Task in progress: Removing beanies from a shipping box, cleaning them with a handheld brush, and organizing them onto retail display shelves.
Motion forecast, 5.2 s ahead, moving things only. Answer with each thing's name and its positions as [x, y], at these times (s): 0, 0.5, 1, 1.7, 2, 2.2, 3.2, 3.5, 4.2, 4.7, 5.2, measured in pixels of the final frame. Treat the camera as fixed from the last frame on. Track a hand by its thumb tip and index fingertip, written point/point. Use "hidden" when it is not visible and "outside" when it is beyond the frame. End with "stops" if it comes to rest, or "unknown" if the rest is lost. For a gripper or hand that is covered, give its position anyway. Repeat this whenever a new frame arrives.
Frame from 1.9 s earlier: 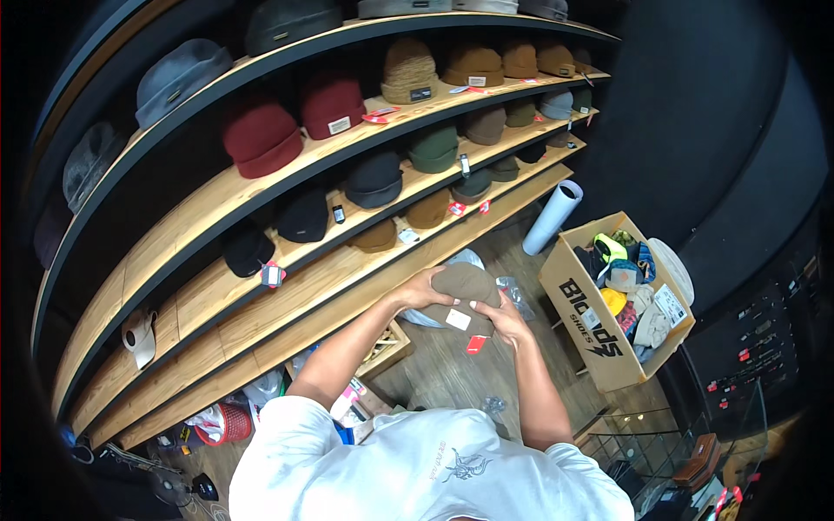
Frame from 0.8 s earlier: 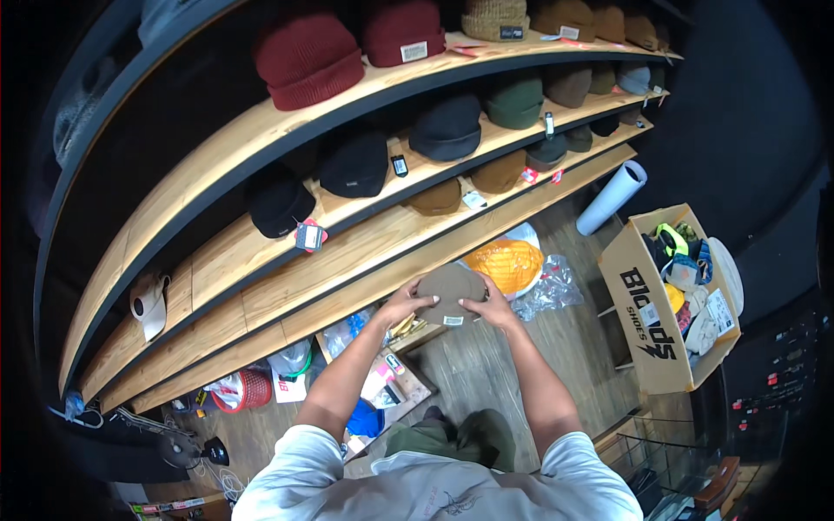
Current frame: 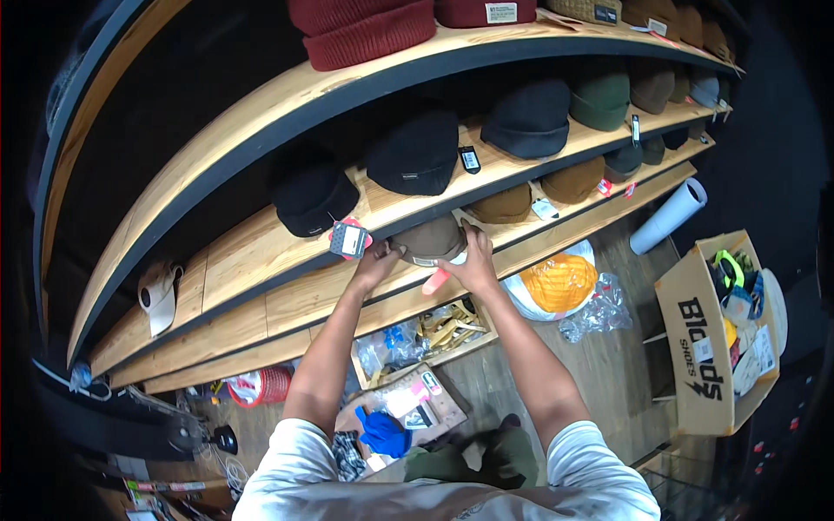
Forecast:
black beanie with white patch: hidden hidden hidden [717, 289] [717, 289] [717, 289] [695, 279] [750, 296] [751, 344] [729, 330] [708, 331]
left hand: [408, 250]/[400, 238] [416, 237]/[413, 231] [403, 238]/[399, 228] [576, 364]/[585, 358] [656, 369]/[658, 362] [673, 349]/[674, 343] [696, 285]/[700, 276] [747, 272]/[753, 269] [749, 312]/[744, 324] [732, 301]/[724, 309] [708, 305]/[704, 310]
right hand: [443, 263]/[471, 222] [442, 252]/[475, 223] [440, 249]/[469, 223] [617, 416]/[621, 408] [676, 440]/[679, 434] [691, 429]/[692, 423] [720, 332]/[716, 334] [745, 311]/[735, 310] [760, 352]/[752, 346] [734, 351]/[727, 352] [719, 358]/[710, 359]

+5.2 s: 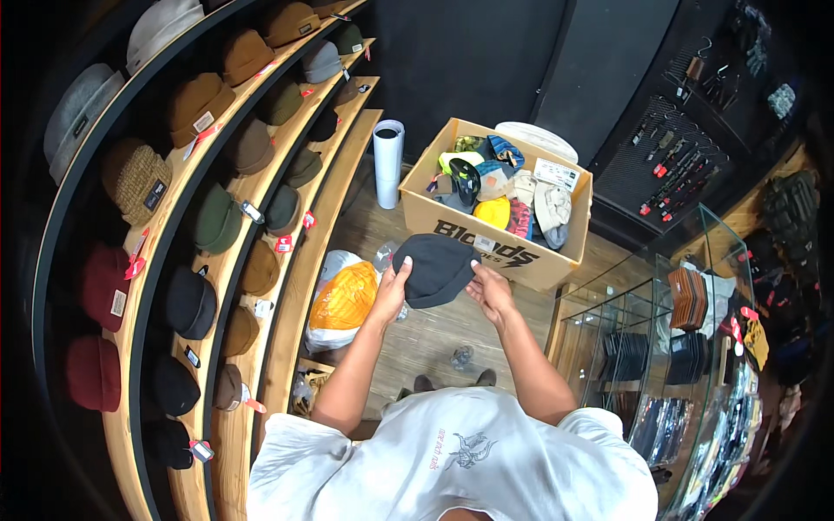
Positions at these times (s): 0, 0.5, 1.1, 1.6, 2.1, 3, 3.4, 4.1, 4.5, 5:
black beanie with white patch: [434, 268] [495, 271] [537, 287] [563, 302] [598, 334] [653, 337] [588, 344] [552, 355] [550, 346] [536, 326]
wooden hand brush: hidden [725, 363] [725, 363] [725, 363] [725, 363] [716, 357] [626, 315] [562, 334] [574, 315] [589, 294]
left hand: [409, 260]/[419, 255] [454, 292]/[460, 304] [501, 279]/[521, 269] [547, 294]/[559, 292] [586, 313]/[594, 314] [651, 312]/[658, 319] [576, 326]/[585, 323] [533, 336]/[544, 331] [526, 329]/[537, 322] [499, 310]/[519, 301]
right hand: [472, 264]/[468, 269] [504, 257]/[492, 257] [552, 310]/[541, 308] [565, 333]/[570, 305] [612, 333]/[618, 318] [714, 356]/[724, 350] [623, 334]/[631, 314] [575, 343]/[575, 321] [574, 327]/[575, 306] [585, 308]/[595, 278]

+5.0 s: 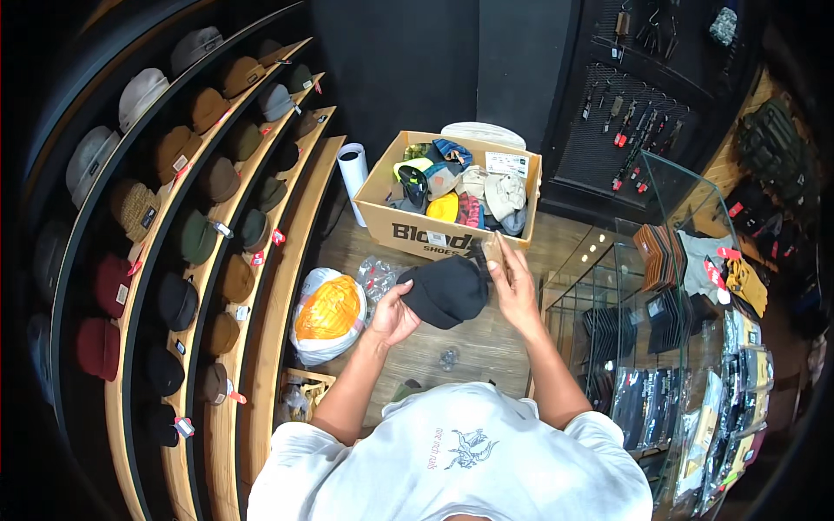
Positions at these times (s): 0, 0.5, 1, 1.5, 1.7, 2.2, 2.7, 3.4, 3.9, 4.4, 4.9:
black beanie with white patch: [446, 292] [415, 298] [415, 291] [409, 291] [407, 291] [426, 264] [417, 274] [428, 285] [420, 275] [400, 282] [421, 301]
wooden hand brush: [493, 253] [423, 280] [476, 263] [421, 278] [448, 269] [403, 275] [475, 263] [463, 260] [406, 283] [454, 270] [439, 276]
left hand: [408, 281]/[433, 273] [395, 282]/[423, 275] [385, 279]/[414, 274] unknown
right hand: [488, 266]/[497, 236] [447, 286]/[445, 259] [473, 277]/[472, 252] [447, 286]/[442, 261] [453, 288]/[451, 262] [418, 291]/[422, 264] [470, 273]/[481, 255] [453, 277]/[459, 258] [424, 294]/[427, 277] [463, 272]/[468, 256] [444, 286]/[451, 268]

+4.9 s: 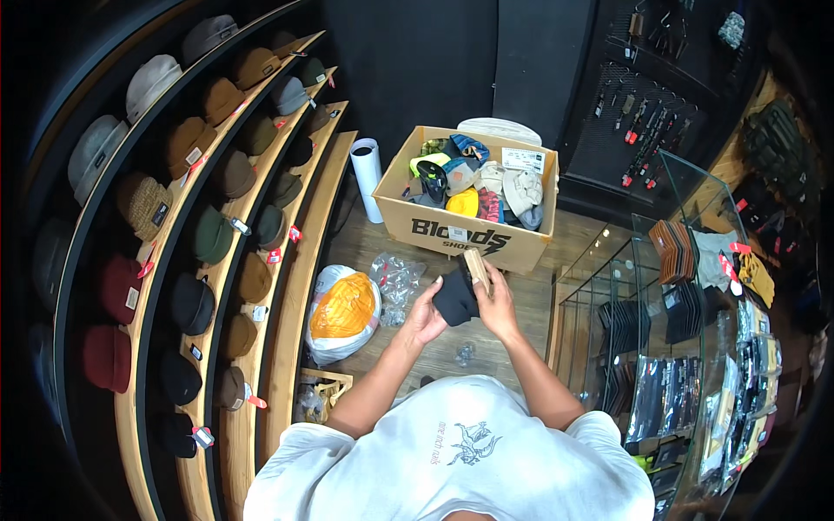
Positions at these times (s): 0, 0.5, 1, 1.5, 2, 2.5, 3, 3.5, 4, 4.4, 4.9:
black beanie with white patch: [456, 297] [450, 292] [443, 308] [450, 300] [444, 306] [466, 306] [457, 304] [447, 308] [445, 309] [446, 296] [450, 274]
wooden hand brush: [474, 271] [463, 282] [465, 277] [488, 274] [483, 270] [489, 246] [470, 263] [451, 266] [444, 271] [485, 248] [488, 243]
left hand: [438, 278]/[460, 276] [432, 288]/[453, 282] [428, 297]/[447, 290] [423, 291]/[447, 288] [414, 293]/[437, 288] [461, 296]/[452, 271] [453, 289]/[451, 278] [447, 289]/[449, 277] [445, 287]/[448, 278] [440, 288]/[442, 279] [444, 303]/[440, 278]
right hand: [479, 281]/[485, 263] [478, 298]/[484, 277] [470, 298]/[476, 276] [474, 286]/[478, 286] [466, 289]/[469, 278] [470, 267]/[470, 259] [481, 277]/[486, 253] [473, 279]/[475, 254] [465, 284]/[466, 259] [481, 265]/[487, 252] [462, 263]/[465, 256]

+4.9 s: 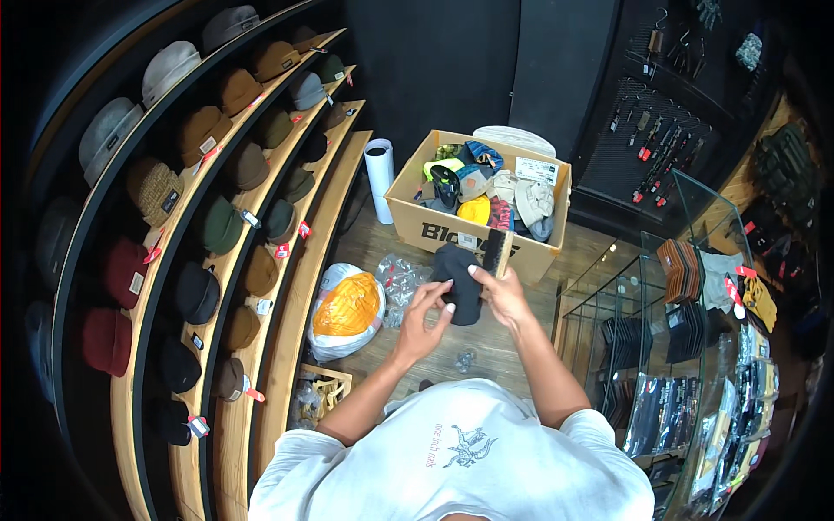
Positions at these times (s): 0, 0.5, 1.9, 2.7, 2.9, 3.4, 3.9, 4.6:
black beanie with white patch: [459, 281] [458, 288] [445, 286] [438, 270] [461, 288] [448, 282] [434, 282] [443, 290]
wooden hand brush: [498, 253] [503, 236] [501, 276] [503, 255] [494, 265] [494, 282] [481, 276] [460, 298]
left hand: [451, 310]/[448, 284] [427, 265]/[441, 258] [419, 260]/[440, 263] [390, 295]/[405, 304] [428, 299]/[446, 310] [433, 289]/[435, 291] [419, 283]/[428, 280] [415, 293]/[426, 290]
right hand: [471, 271]/[475, 264] [479, 259]/[484, 245] [484, 285]/[489, 283] [479, 266]/[484, 264] [471, 277]/[479, 273] [468, 292]/[476, 287] [478, 283]/[486, 278] [468, 315]/[467, 288]

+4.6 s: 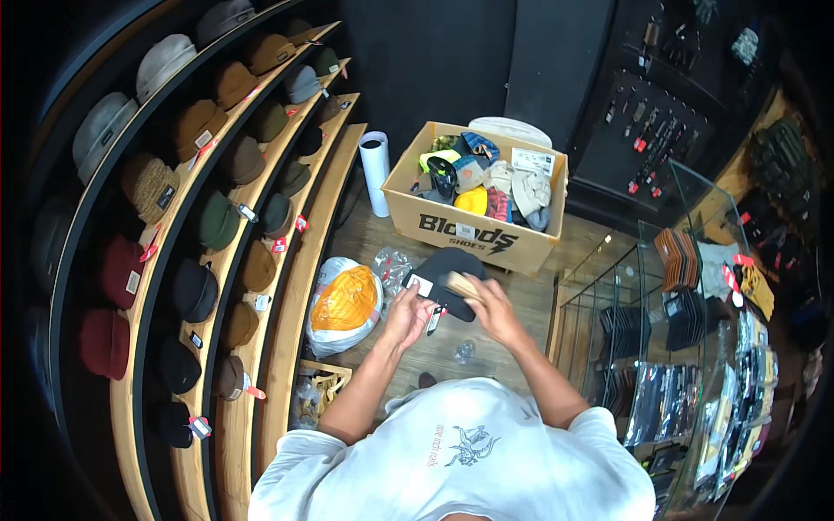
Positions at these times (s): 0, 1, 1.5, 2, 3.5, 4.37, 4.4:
black beanie with white patch: [446, 280] [417, 294] [427, 281] [425, 283] [430, 288] [410, 319] [410, 318]
wooden hand brush: [463, 288] [422, 271] [420, 281] [419, 283] [441, 284] [448, 272] [448, 273]
left hand: [417, 283]/[428, 280] [405, 280]/[426, 273] [400, 282]/[422, 275] [403, 282]/[421, 277] [402, 280]/[423, 275] [407, 291]/[409, 298] [407, 290]/[409, 296]
right hand: [471, 304]/[470, 277] [435, 291]/[437, 264] [435, 302]/[437, 274] [439, 301]/[441, 274] [447, 302]/[453, 279] [442, 300]/[438, 287] [442, 302]/[438, 286]

